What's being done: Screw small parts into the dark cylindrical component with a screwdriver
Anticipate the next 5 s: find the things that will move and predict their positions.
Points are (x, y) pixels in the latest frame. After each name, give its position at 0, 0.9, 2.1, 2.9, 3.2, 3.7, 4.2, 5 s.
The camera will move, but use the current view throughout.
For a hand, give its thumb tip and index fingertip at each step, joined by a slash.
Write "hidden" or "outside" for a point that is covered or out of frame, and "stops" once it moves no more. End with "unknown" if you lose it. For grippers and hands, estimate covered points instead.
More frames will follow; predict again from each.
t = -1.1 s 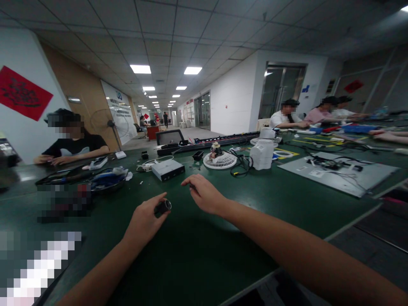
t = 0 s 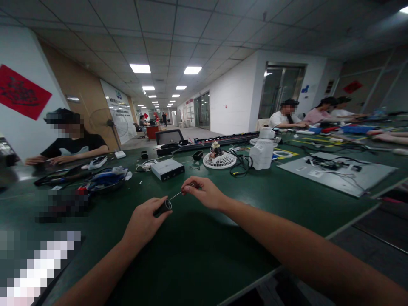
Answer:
dark cylindrical component: (163, 209) (163, 211) (163, 211) (166, 213) (164, 212) (162, 210) (165, 212) (169, 216)
red-handled screwdriver: (186, 190) (185, 194) (186, 193) (187, 194) (187, 195) (192, 200) stops
small round cap: (169, 205) (170, 207) (170, 207) (174, 208) (183, 213) (182, 208) (181, 205) (176, 213)
left hand: (169, 211)/(170, 199) (169, 212)/(170, 200) (169, 213)/(169, 200) (172, 215)/(174, 202) (171, 213)/(172, 201) (168, 211)/(168, 200) (171, 214)/(172, 202) (176, 219)/(179, 209)
right hand: (183, 189)/(183, 192) (182, 191)/(182, 193) (182, 192)/(182, 193) (183, 193)/(183, 195) (182, 195)/(183, 196) (180, 214)/(181, 208) (181, 207)/(179, 205) (178, 211)/(175, 210)

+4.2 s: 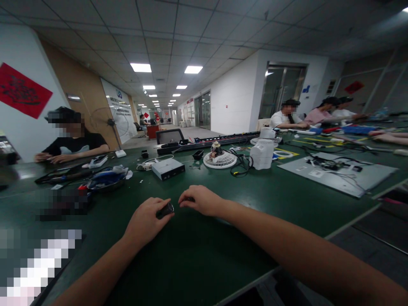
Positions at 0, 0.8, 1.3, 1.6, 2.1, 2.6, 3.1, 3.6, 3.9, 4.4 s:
dark cylindrical component: (164, 211) (169, 215) (169, 217) (169, 213) (164, 206) (163, 205) (163, 206) stops
red-handled screwdriver: (190, 199) (190, 198) (196, 199) (193, 197) (188, 193) stops
small round cap: (180, 204) (176, 212) (176, 216) (175, 210) (170, 204) (169, 201) (169, 203) (171, 204) (171, 206) (183, 223)
left hand: (171, 213)/(172, 201) (176, 218)/(179, 208) (174, 221)/(181, 210) (173, 217)/(177, 205) (169, 211)/(170, 199) stops
right hand: (181, 206)/(179, 204) (178, 210)/(175, 209) (177, 215)/(180, 206) (188, 199)/(179, 191) (178, 200)/(179, 194) (180, 195)/(180, 194) (181, 194)/(181, 195) (181, 191)/(182, 192) stops

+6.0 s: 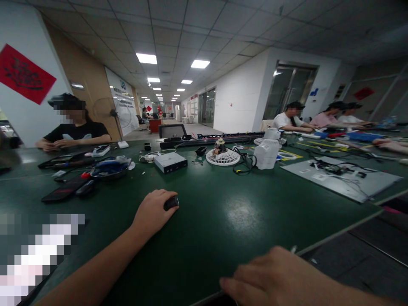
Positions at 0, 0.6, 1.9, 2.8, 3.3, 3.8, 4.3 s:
dark cylindrical component: (170, 202) (161, 198) (167, 201) (169, 205) (166, 192) (160, 193) (161, 193)
red-handled screwdriver: (287, 260) (198, 188) (187, 198) (188, 194) (191, 181) (190, 176) (187, 179)
small round cap: hidden (187, 190) (177, 201) (177, 204) (170, 190) stops
left hand: (176, 206)/(177, 196) (166, 202)/(166, 192) (173, 205)/(175, 196) (175, 210)/(179, 201) (169, 194)/(168, 184) (163, 195)/(164, 186) (165, 195)/(167, 186)
right hand: (243, 298)/(225, 291) (193, 195)/(188, 188) (183, 203)/(178, 203) (179, 203)/(179, 197) (185, 182)/(182, 180) (190, 172)/(189, 173) (189, 172)/(188, 176)

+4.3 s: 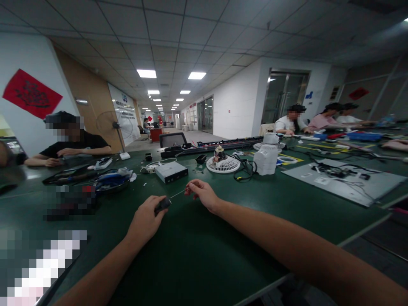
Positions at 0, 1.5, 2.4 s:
dark cylindrical component: (162, 206) (164, 208) (172, 214)
red-handled screwdriver: (186, 190) (191, 199) (191, 199)
small round cap: (168, 202) (172, 205) (178, 211)
left hand: (165, 208)/(167, 198) (167, 212)/(171, 197) (169, 217)/(181, 201)
right hand: (188, 184)/(188, 187) (182, 207)/(182, 202) (178, 216)/(181, 208)

